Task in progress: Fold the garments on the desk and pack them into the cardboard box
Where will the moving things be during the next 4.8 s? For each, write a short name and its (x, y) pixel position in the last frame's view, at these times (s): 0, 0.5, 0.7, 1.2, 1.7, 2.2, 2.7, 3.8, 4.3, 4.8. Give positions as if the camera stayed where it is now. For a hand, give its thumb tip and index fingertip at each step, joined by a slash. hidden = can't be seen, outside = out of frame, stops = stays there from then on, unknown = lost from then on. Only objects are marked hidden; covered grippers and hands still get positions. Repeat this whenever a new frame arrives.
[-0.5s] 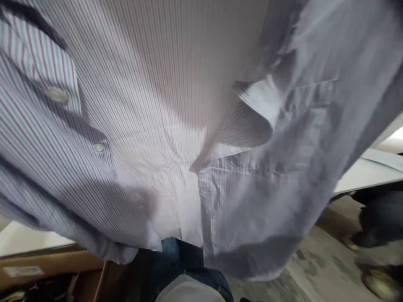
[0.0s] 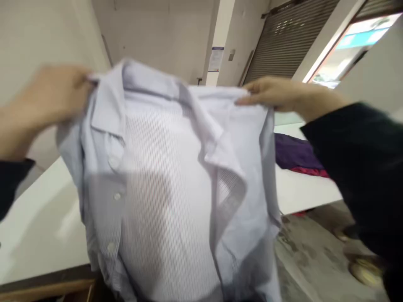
lavender striped button-up shirt: (176, 210) (173, 185) (178, 184) (173, 181) (169, 185) (172, 191) (171, 191) (162, 187) (169, 186) (168, 184)
right hand: (240, 99)/(235, 106) (219, 131)/(221, 136) (200, 120)/(204, 122) (186, 130)/(185, 128) (178, 181)/(176, 185) (174, 256)/(169, 255) (158, 270)/(158, 271) (145, 148)/(146, 149) (155, 135)/(155, 134) (163, 148)/(161, 144)

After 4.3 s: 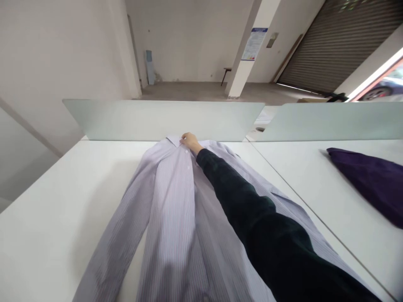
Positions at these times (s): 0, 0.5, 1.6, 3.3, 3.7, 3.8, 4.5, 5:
lavender striped button-up shirt: (192, 214) (194, 218) (207, 220) (196, 207) (196, 204) (194, 204) (200, 210) (192, 200)
right hand: (181, 142)/(181, 141) (192, 164)/(189, 158) unknown

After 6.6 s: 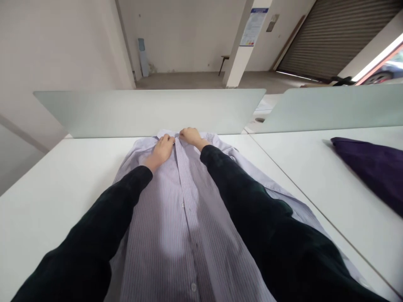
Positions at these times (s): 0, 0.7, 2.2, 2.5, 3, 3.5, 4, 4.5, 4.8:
lavender striped button-up shirt: (184, 204) (189, 221) (195, 251) (193, 253) (191, 244) (193, 247) (185, 229) (184, 226) (179, 218)
left hand: (170, 146)/(175, 142) (183, 179)/(186, 177) outside outside outside outside outside outside unknown
right hand: (181, 136)/(181, 138) (183, 179)/(180, 182) (181, 177)/(178, 180) (181, 178)/(177, 182) (183, 178)/(174, 173) (229, 176)/(223, 170) (310, 209)/(303, 207) (351, 175)/(337, 173) (332, 177)/(334, 173)

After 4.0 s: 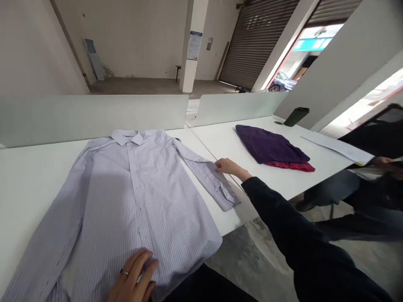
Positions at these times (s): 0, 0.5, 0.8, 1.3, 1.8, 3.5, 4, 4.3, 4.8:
lavender striped button-up shirt: (137, 200) (136, 198) (135, 196) (134, 191) (136, 188) (130, 190) (133, 182) (138, 177) (141, 172)
right hand: (218, 170)/(217, 170) (232, 146)/(229, 147) (229, 150)/(231, 148) (221, 148)/(220, 147) (237, 119)/(228, 120) (174, 149)/(171, 147) (174, 147)/(173, 149) stops

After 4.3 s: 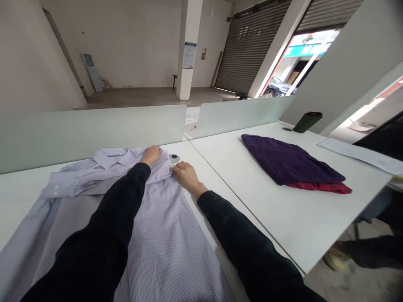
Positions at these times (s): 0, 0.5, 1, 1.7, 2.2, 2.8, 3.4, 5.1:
left hand: (162, 150)/(161, 152) (160, 147)/(161, 150) (161, 147)/(162, 150) (156, 139)/(157, 141) (156, 142)/(157, 144) (70, 182)/(71, 177) (66, 192)/(59, 194) unknown
right hand: (173, 171)/(174, 173) (172, 172)/(174, 178) (173, 173)/(171, 173) (175, 169)/(176, 173) (176, 169)/(175, 173) (131, 160)/(131, 162) (90, 170)/(91, 172) (170, 161)/(171, 165)

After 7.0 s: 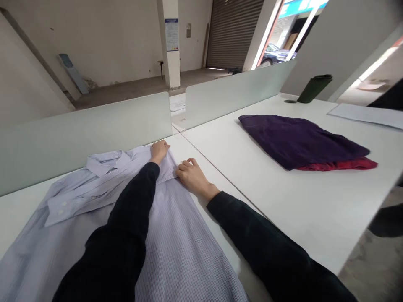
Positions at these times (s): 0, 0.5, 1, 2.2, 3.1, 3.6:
lavender striped button-up shirt: (129, 233) (127, 247) (122, 274) hidden (148, 259) (141, 249)
left hand: (168, 146)/(167, 147) (139, 164)/(141, 160) outside unknown
right hand: (178, 175)/(179, 178) (178, 179)/(173, 178) (95, 228)/(96, 233) unknown

